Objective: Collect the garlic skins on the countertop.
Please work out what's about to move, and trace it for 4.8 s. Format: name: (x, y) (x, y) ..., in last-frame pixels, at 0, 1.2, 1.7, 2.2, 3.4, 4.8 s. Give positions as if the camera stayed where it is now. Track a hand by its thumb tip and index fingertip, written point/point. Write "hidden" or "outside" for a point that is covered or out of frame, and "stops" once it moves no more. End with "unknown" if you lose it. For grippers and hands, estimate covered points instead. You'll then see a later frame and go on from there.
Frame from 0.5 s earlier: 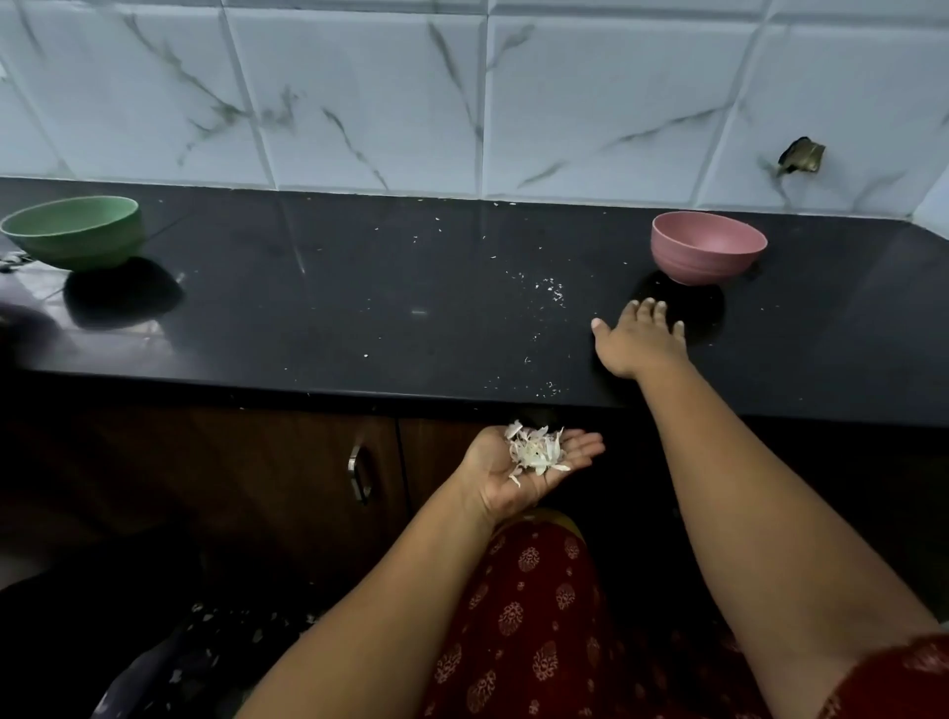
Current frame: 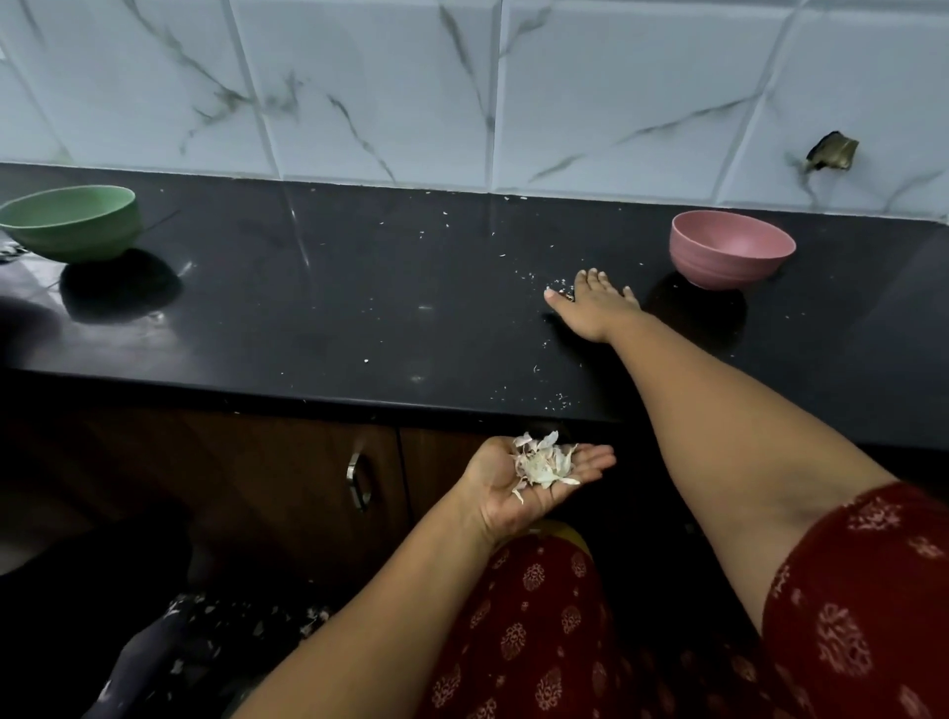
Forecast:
bunch of white garlic skins: (543, 463) (524, 490) (529, 479) (530, 467) (530, 462) (526, 469)
left hand: (534, 442)/(597, 471) (540, 444)/(562, 437) (538, 442)/(571, 446) (538, 453)/(587, 476) (534, 430)/(585, 450) (529, 462)/(580, 478)
right hand: (547, 291)/(585, 273) (526, 425)/(517, 421) (510, 437)/(506, 429) (514, 355)/(516, 344) (478, 391)/(479, 345) (640, 344)/(690, 323)

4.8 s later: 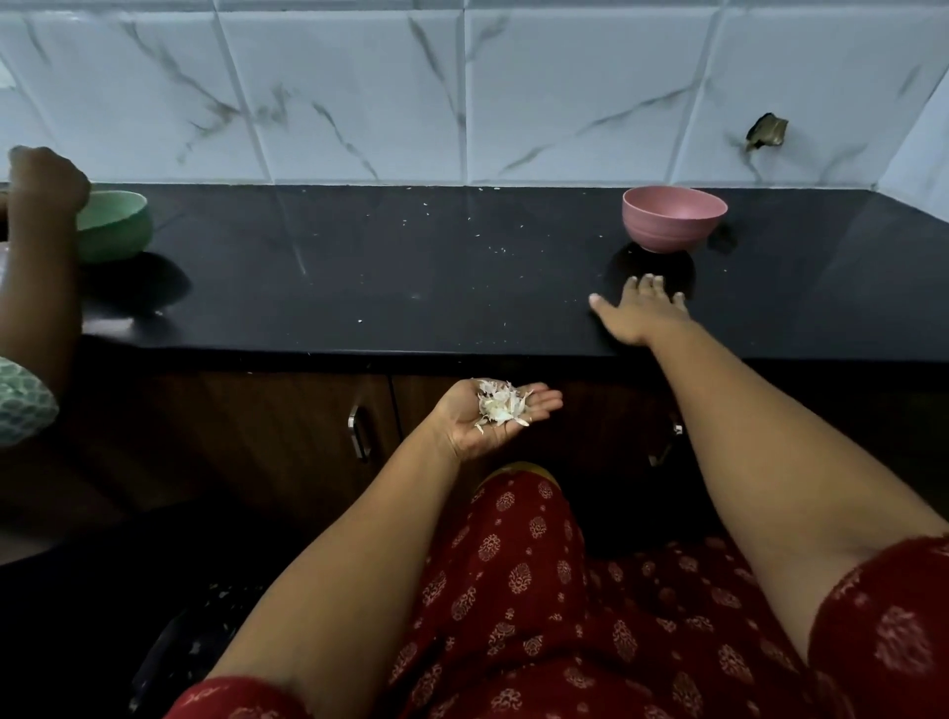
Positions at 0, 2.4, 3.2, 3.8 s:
bunch of white garlic skins: (501, 403) (214, 662) hidden hidden
left hand: (503, 398)/(546, 406) (203, 642)/(219, 629) (158, 596)/(201, 586) (228, 521)/(280, 512)
right hand: (594, 296)/(639, 278) (204, 633)/(199, 642) (211, 611)/(230, 626) (300, 572)/(342, 543)

